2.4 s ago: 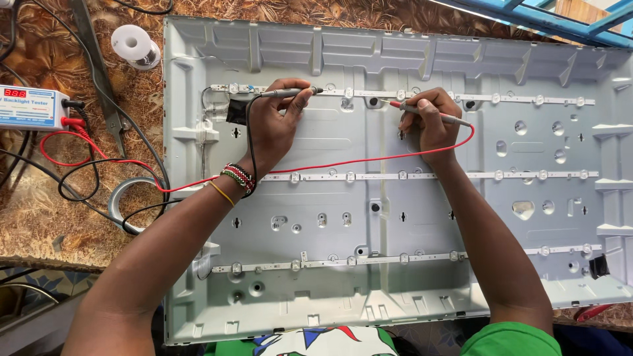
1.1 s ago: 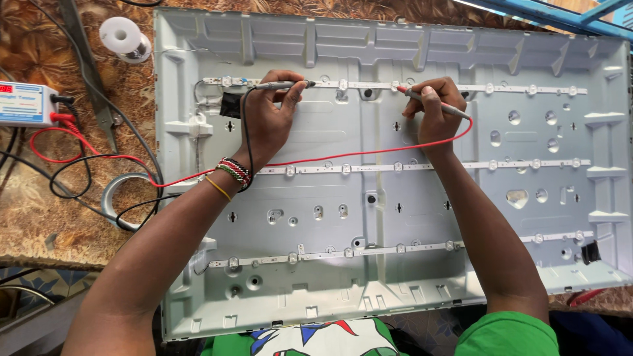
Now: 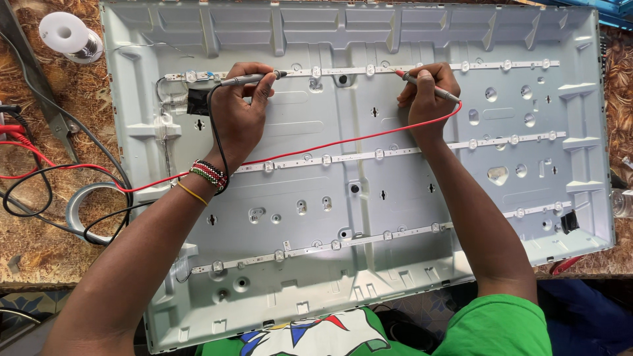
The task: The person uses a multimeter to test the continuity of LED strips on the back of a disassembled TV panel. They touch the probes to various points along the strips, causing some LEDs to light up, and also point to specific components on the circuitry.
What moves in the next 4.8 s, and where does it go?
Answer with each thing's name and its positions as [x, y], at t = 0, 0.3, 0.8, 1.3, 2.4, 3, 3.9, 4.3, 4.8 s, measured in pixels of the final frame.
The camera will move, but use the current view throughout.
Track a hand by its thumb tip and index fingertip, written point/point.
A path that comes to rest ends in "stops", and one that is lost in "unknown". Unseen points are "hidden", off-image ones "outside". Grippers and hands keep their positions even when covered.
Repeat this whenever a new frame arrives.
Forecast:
grey test probe with red tip and lead: [427, 86] [428, 86] [428, 87] [409, 89] [387, 85] [386, 85] [396, 84] [461, 84] [529, 59]
right hand: [425, 74]/[413, 77] [424, 73]/[413, 77] [425, 74]/[412, 77] [404, 76]/[393, 80] [374, 75]/[368, 78] [373, 75]/[368, 78] [388, 70]/[379, 74] [459, 68]/[450, 66] [538, 50]/[520, 42]

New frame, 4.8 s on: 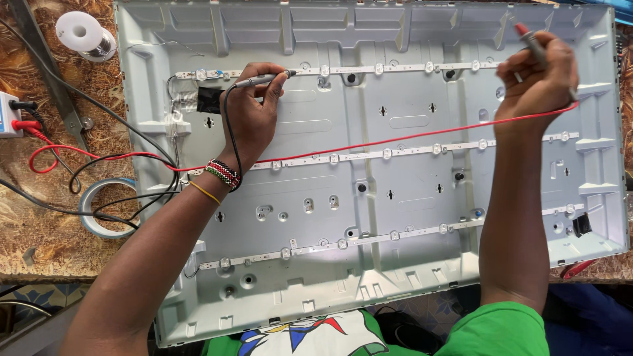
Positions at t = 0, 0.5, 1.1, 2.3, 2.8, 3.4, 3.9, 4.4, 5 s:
grey test probe with black tip and lead: [265, 78] [266, 76] [264, 76] [118, 74] [122, 76] [116, 79] [123, 79] stops
grey test probe with red tip and lead: [542, 56] [630, 40] [480, 85] [445, 77] stops
left hand: [283, 73]/[283, 76] [284, 72]/[284, 77] [282, 72]/[282, 74] [143, 64]/[138, 61] [147, 65]/[144, 64] [140, 69]/[140, 70] [144, 71]/[143, 73] stops
right hand: [552, 47]/[533, 39] outside/[625, 38] [476, 68]/[458, 71] [430, 64]/[423, 70] stops

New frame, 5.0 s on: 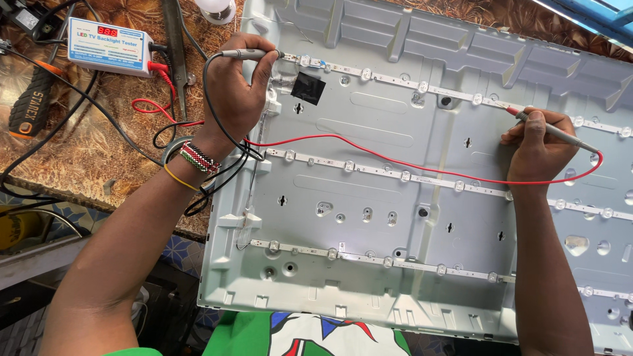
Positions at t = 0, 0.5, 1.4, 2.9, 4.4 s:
grey test probe with black tip and lead: [251, 53] [252, 54] [253, 54] [253, 54] [249, 31]
grey test probe with red tip and lead: [549, 129] [551, 129] [551, 130] [551, 129] [344, 84]
right hand: [538, 112]/[529, 117] [538, 112]/[528, 116] [539, 112]/[528, 118] [538, 112]/[527, 117] [328, 78]/[327, 72]

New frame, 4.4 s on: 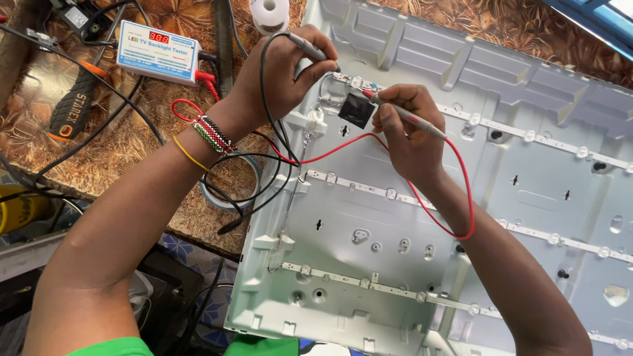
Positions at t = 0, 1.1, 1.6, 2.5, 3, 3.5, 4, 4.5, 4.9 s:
grey test probe with red tip and lead: [404, 114] [397, 111] [382, 112] stops
right hand: [387, 106]/[386, 98] [379, 102]/[377, 97] [371, 107]/[366, 96] stops

